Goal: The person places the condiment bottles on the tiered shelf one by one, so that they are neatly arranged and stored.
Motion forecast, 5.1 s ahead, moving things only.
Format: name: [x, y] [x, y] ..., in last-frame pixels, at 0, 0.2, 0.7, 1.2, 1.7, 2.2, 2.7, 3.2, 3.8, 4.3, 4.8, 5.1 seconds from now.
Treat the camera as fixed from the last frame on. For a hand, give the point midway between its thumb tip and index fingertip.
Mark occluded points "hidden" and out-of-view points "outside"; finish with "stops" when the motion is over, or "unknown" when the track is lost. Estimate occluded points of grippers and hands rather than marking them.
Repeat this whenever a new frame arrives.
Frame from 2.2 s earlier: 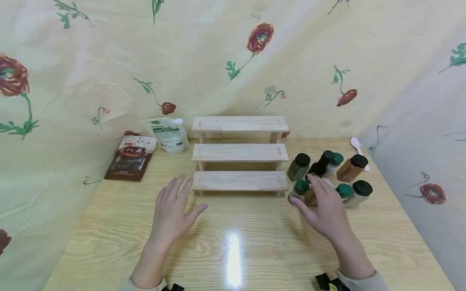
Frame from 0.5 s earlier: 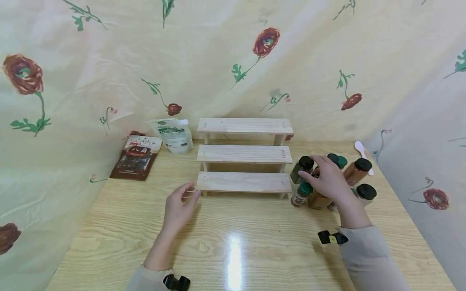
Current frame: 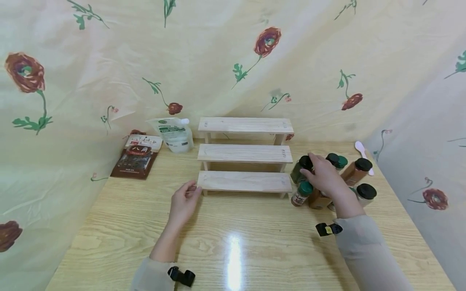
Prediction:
black-lidded jar of green herbs: [301, 169] [301, 169] [301, 166] [308, 153] [306, 135] [291, 126] [277, 121] [265, 115] [248, 112] [234, 111] [228, 111] [226, 110]
right hand: [312, 161] [311, 160] [311, 159] [321, 142] [320, 124] [303, 116] [286, 110] [274, 105] [256, 103] [241, 101] [233, 105] [230, 107]

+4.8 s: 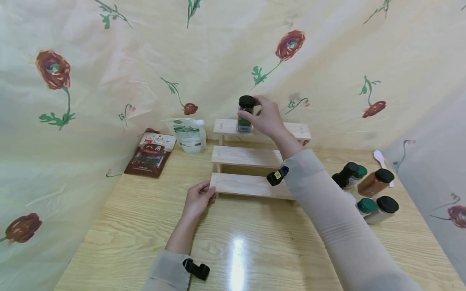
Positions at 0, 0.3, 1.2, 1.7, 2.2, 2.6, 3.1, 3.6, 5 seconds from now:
black-lidded jar of green herbs: [245, 114] [243, 112] [236, 112] stops
tall dark glass bottle: [344, 175] [344, 175] [344, 175] [344, 175] [344, 175] [344, 175] [344, 175] [344, 175] [357, 179]
right hand: [251, 108] [247, 110] [250, 108] [268, 119] [287, 127] [303, 135] [323, 140] [342, 149] [354, 173]

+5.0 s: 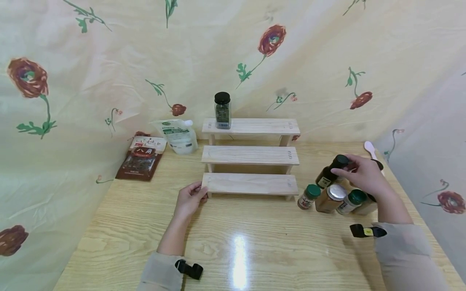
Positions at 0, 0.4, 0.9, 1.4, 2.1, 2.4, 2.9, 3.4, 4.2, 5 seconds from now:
tall dark glass bottle: [331, 173] [329, 172] [329, 157] [331, 149] [326, 133] [319, 127] [307, 118] [293, 114] [272, 110] [255, 108]
right hand: [343, 166] [342, 164] [344, 151] [347, 134] [341, 118] [334, 112] [321, 105] [304, 101] [281, 97] [262, 95]

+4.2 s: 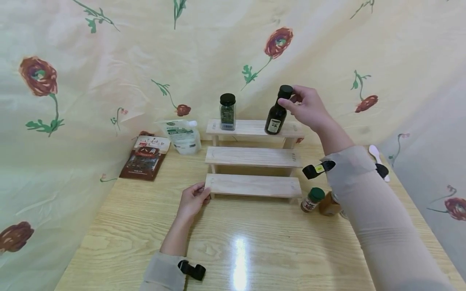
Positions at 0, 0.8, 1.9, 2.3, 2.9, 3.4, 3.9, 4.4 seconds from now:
tall dark glass bottle: [277, 112] [260, 109] stops
right hand: [287, 99] [268, 97] [274, 94] [287, 107] [300, 124] [308, 132] [326, 138] [345, 148]

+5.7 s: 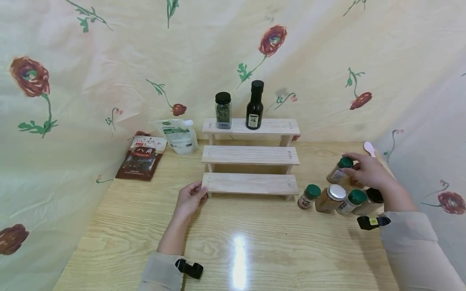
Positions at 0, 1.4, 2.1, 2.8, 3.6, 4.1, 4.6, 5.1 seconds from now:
green-capped spice shaker: [339, 170] [320, 122] [301, 114] [285, 112] stops
right hand: [349, 162] [334, 111] [313, 102] [295, 100] [310, 111] [326, 127] [342, 135] [360, 145]

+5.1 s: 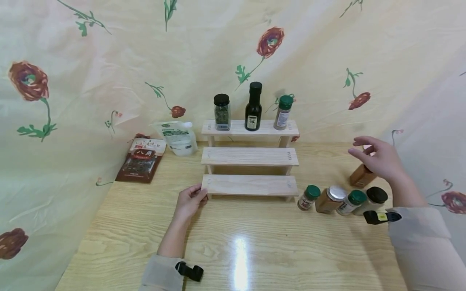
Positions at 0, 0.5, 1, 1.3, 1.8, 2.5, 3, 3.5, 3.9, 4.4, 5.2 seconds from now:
black-lidded jar of orange-red spice: [362, 176] [362, 176] [365, 175] [365, 174] [363, 176] [362, 167] [357, 159] [344, 154] [335, 151] [323, 148] [300, 144]
right hand: [359, 145] [369, 156] [377, 161] [375, 166] [375, 170] [376, 160] [370, 152] [358, 146] [348, 143] [335, 139] [310, 137]

